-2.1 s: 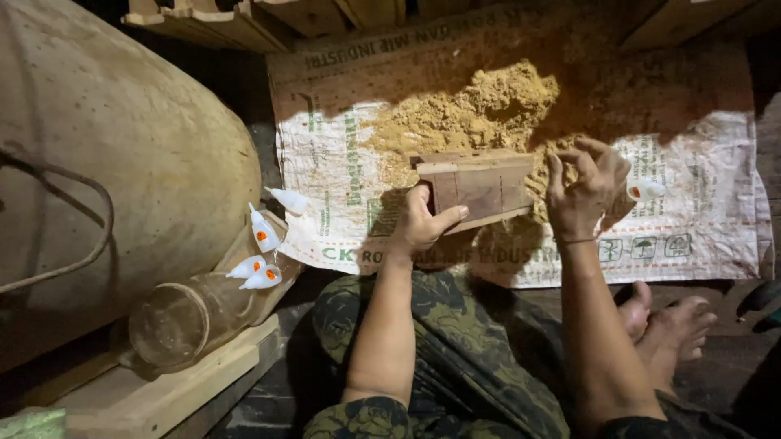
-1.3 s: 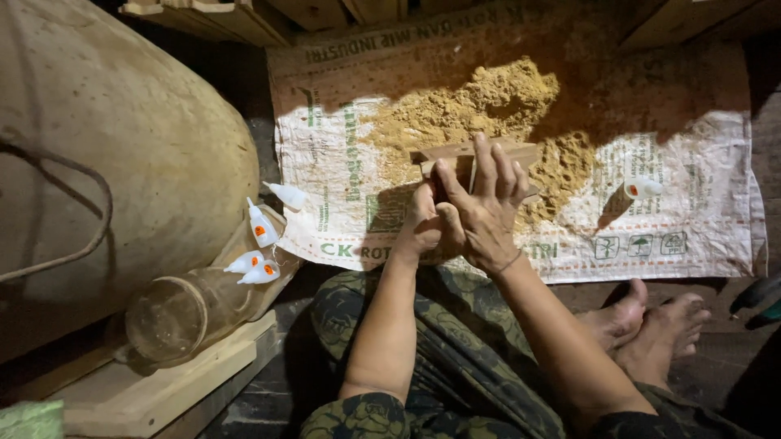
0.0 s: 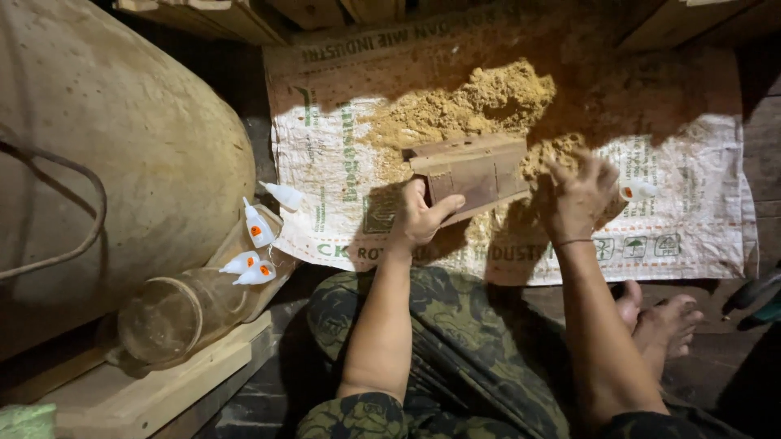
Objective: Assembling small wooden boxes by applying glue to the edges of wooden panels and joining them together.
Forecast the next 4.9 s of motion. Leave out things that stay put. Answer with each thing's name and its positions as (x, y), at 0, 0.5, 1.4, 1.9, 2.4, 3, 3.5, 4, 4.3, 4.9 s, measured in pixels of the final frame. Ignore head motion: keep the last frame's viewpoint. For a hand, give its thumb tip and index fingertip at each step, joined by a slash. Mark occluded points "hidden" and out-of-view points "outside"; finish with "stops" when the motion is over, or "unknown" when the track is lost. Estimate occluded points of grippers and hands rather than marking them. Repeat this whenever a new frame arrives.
small tapered wooden box: (471, 177) (475, 184) (478, 193) (467, 192) (476, 188) (479, 187) (473, 191) (481, 190) (479, 189) (463, 187)
left hand: (450, 207)/(439, 190) (456, 209)/(447, 195) (469, 216)/(459, 212) (461, 218)/(458, 206) (464, 211)/(458, 201) (456, 208)/(446, 202) (460, 212)/(452, 204) (459, 212)/(448, 209) (460, 211)/(447, 212) (467, 210)/(458, 206)
right hand: (548, 174)/(550, 166) (531, 158)/(532, 160) (499, 148)/(491, 145) (475, 163)/(475, 148) (535, 124)/(533, 115) (550, 154)/(554, 154) (487, 176)/(503, 154) (537, 135)/(530, 133) (539, 178)/(545, 178) (477, 178)/(485, 173)

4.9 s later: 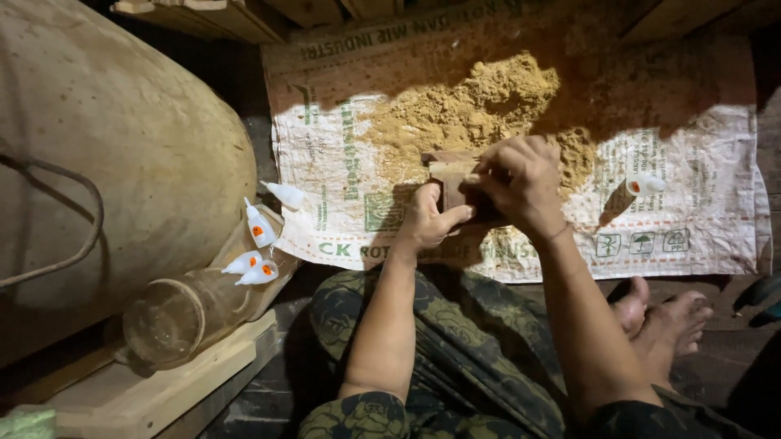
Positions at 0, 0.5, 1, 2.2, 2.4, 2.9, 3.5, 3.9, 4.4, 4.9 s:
small tapered wooden box: (464, 185) (465, 191) (462, 183) (472, 189) (469, 188) (437, 163) (470, 191) (475, 193) (475, 196) (479, 202)
left hand: (468, 209)/(459, 205) (461, 216)/(453, 207) (480, 219)/(481, 202) (455, 210)/(445, 208) (452, 208)/(439, 207) (423, 190)/(411, 184) (457, 211)/(449, 204) (460, 212)/(452, 204) (457, 214)/(447, 208) (466, 219)/(454, 213)
right hand: (477, 176)/(485, 172) (478, 169)/(481, 145) (469, 162)/(462, 135) (519, 151)/(526, 145) (504, 158)/(507, 143) (512, 175)/(510, 168) (498, 174)/(510, 165) (517, 153)/(519, 150) (532, 167)/(537, 142) (513, 165)/(516, 153)

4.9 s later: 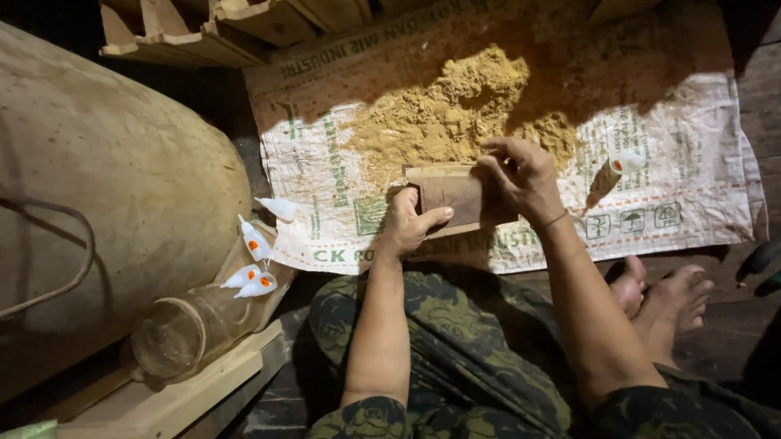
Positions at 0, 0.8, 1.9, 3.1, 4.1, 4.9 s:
small tapered wooden box: (456, 198) (442, 191) (465, 200) (462, 193) (461, 187) (470, 181)
white glue bottle with orange label: (626, 162) (626, 162) (626, 162) (626, 162) (480, 191) (444, 203)
left hand: (445, 215)/(435, 211) (456, 223)/(459, 205) (452, 220)/(442, 215) (452, 207)/(412, 212) (450, 215)/(449, 205) (449, 214)/(444, 207)
right hand: (481, 158)/(483, 147) (436, 179)/(434, 145) (507, 183)/(520, 178) (667, 181)/(702, 159) (485, 204)/(491, 189) (447, 211)/(450, 199)

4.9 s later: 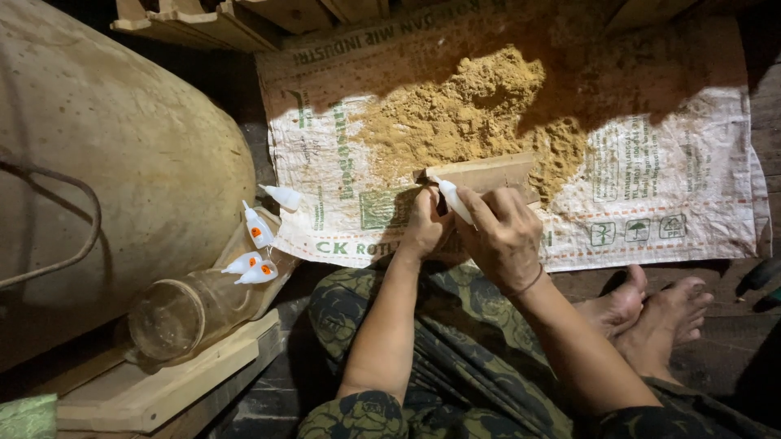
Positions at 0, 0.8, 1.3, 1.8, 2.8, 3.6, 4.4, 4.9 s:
small tapered wooden box: (481, 179) (482, 178) (484, 178) (483, 178) (474, 186) (479, 191) (482, 191) (431, 155)
white glue bottle with orange label: (455, 200) (450, 199) (449, 199) (459, 199) (493, 193) (522, 188) (556, 179) (635, 163)
left hand: (457, 212)/(452, 205) (463, 204)/(450, 201) (459, 205)/(450, 204) (462, 208)/(459, 204) (473, 206)/(471, 198) (469, 209)/(463, 199) (461, 212)/(455, 201) (445, 192)/(435, 181)
right hand: (459, 208)/(463, 196) (453, 207)/(457, 196) (453, 207)/(456, 197) (461, 208)/(466, 198) (497, 198)/(498, 189) (529, 191)/(525, 182) (559, 184)/(564, 176) (630, 168)/(643, 164)

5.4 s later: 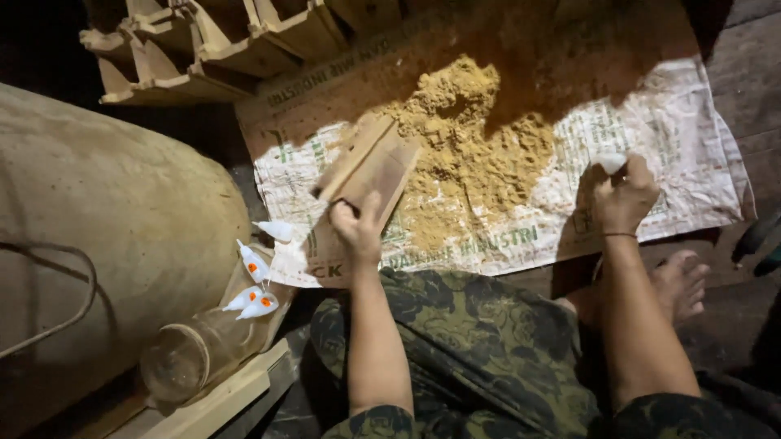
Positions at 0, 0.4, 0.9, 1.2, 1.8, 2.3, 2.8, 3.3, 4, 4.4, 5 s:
small tapered wooden box: (370, 169) (400, 187) (425, 192) (441, 203) (420, 195) (402, 187) (408, 186) (429, 188) stops
left hand: (373, 190)/(358, 174) (354, 195)/(369, 182) (368, 194)/(388, 187) (351, 193)/(409, 183) (383, 203)/(385, 203) (369, 193)/(370, 206) (375, 195)/(380, 193) (391, 198)/(395, 187) (389, 198)/(397, 204) stops
right hand: (609, 158)/(615, 170) (652, 141)/(670, 118) (486, 197)/(487, 186) (478, 194)/(479, 198) (488, 165)/(476, 180) (464, 167)/(467, 162) (459, 198)/(460, 189) (459, 211)/(468, 190) (468, 205)/(469, 185) (459, 221)/(465, 195) (461, 213)/(474, 190)

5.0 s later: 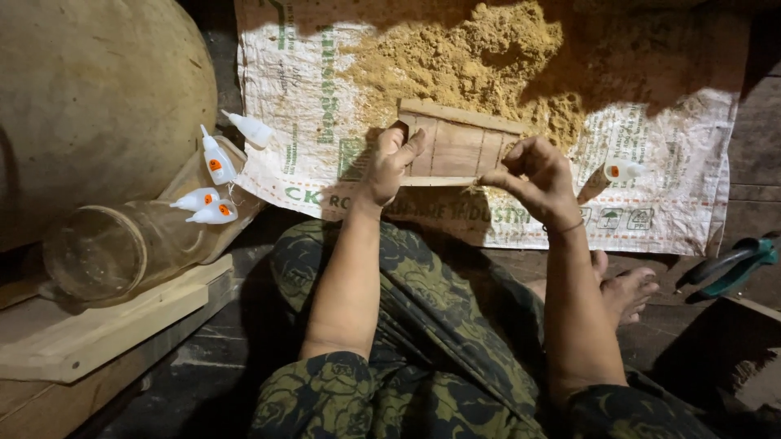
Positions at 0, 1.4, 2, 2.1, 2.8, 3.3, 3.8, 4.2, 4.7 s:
small tapered wooden box: (456, 145) (453, 142) (454, 142) (453, 142) (453, 141) (447, 127) (450, 121) (457, 122) (457, 120)
left hand: (415, 137)/(418, 148) (406, 136)/(413, 136) (409, 134)/(414, 141) (411, 133)/(417, 138) (419, 136)/(425, 135) (415, 120)/(427, 108) (413, 118)/(415, 105) (419, 112)/(418, 98) (415, 125)/(430, 134)
right hand: (490, 179)/(511, 158) (510, 169)/(522, 148) (493, 171)/(514, 146) (504, 164)/(518, 144) (466, 165)/(507, 140) (519, 153)/(519, 144) (494, 144)/(503, 156) (440, 178)/(447, 149) (502, 164)/(489, 157)

